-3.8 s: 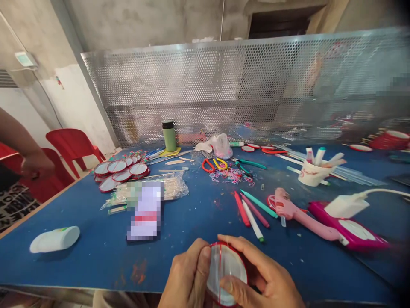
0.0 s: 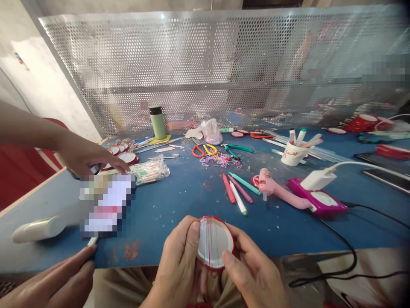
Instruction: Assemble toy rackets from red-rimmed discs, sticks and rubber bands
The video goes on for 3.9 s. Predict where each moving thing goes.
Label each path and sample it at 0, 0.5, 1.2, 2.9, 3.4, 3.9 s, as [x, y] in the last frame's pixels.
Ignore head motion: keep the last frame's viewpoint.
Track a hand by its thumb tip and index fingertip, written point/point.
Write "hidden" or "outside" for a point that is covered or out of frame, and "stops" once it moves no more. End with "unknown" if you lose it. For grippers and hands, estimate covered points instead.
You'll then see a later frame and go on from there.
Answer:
red-rimmed disc: [215, 243] [214, 242] [211, 238] hidden hidden [183, 228]
left hand: [201, 235]/[213, 239] [201, 223]/[205, 249] [201, 219]/[203, 244] unknown

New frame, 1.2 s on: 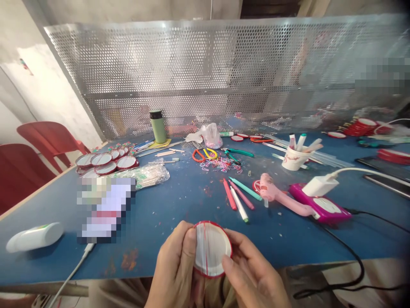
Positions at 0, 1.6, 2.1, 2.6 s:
red-rimmed disc: [211, 249] hidden hidden [182, 236]

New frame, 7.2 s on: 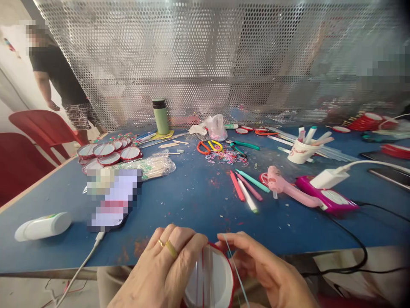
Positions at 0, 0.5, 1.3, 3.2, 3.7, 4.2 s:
red-rimmed disc: [211, 277] [213, 281] [212, 277] [201, 247] [201, 246] [204, 251]
light blue rubber band: hidden [234, 278] [230, 279] [206, 238] [207, 236] [211, 245]
left hand: [203, 275]/[214, 242] [201, 274]/[219, 241] [208, 287]/[217, 241] [208, 256]/[196, 213] [211, 259]/[196, 213] [205, 261]/[201, 218]

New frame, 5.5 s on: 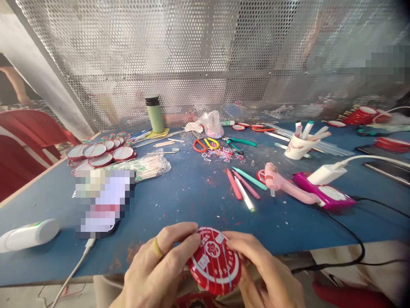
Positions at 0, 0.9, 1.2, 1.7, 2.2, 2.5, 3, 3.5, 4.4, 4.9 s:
red-rimmed disc: [213, 259] [208, 255] [208, 259] [207, 259] [209, 258] [208, 259] [206, 256] [208, 255] [209, 268] [208, 268]
left hand: [180, 253]/[199, 238] [182, 244]/[200, 235] [185, 245]/[202, 239] [180, 245]/[200, 239] [184, 245]/[200, 238] [183, 247]/[200, 239] [183, 246]/[199, 237] [183, 245]/[200, 237] [184, 248]/[202, 243] [185, 248]/[200, 244]
right hand: [239, 257]/[225, 246] [225, 296]/[218, 274] [219, 288]/[216, 282] [218, 284]/[218, 287] [217, 283]/[216, 280] [213, 284]/[214, 281] [212, 278]/[208, 277] [220, 268]/[211, 280] outside/[216, 273] outside/[222, 278]

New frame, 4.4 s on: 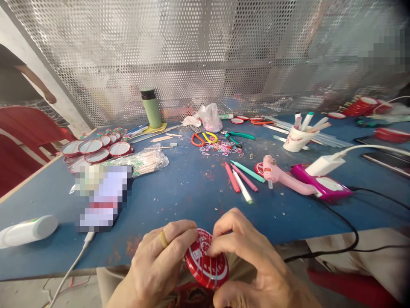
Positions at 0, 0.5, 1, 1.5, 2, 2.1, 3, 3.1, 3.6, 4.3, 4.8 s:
right hand: outside/[213, 263] [217, 307]/[219, 267] [211, 301]/[210, 257] [203, 306]/[207, 271] [208, 292]/[203, 265] [206, 289]/[202, 265] [206, 273]/[202, 269] [207, 271]/[201, 268] [209, 287]/[209, 266] outside/[207, 259] [212, 286]/[211, 272]

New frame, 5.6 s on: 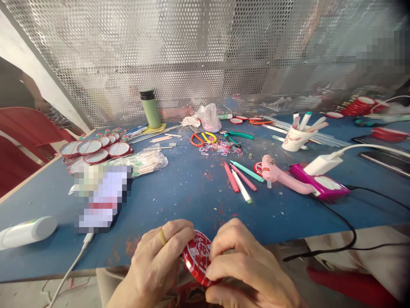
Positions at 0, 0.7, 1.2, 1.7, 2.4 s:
red-rimmed disc: [201, 258] [203, 259] [203, 260] [200, 225] [200, 209]
left hand: [179, 237]/[197, 235] [182, 238]/[197, 237] [181, 236]/[196, 237] [180, 219]/[190, 228] [187, 208]/[190, 207]
right hand: [211, 281]/[208, 285] [210, 292]/[215, 275] [210, 307]/[210, 262] [220, 234]/[219, 227] [217, 197]/[214, 197]

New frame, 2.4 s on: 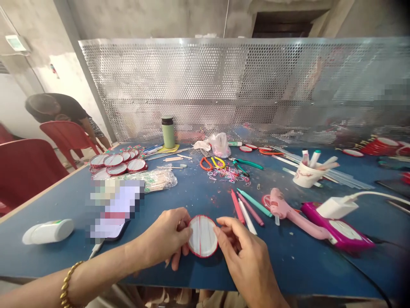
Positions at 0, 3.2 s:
red-rimmed disc: [202, 236] [202, 193]
left hand: [189, 233]/[193, 232] [192, 161]/[192, 156]
right hand: [220, 226]/[217, 226] [268, 204]/[255, 202]

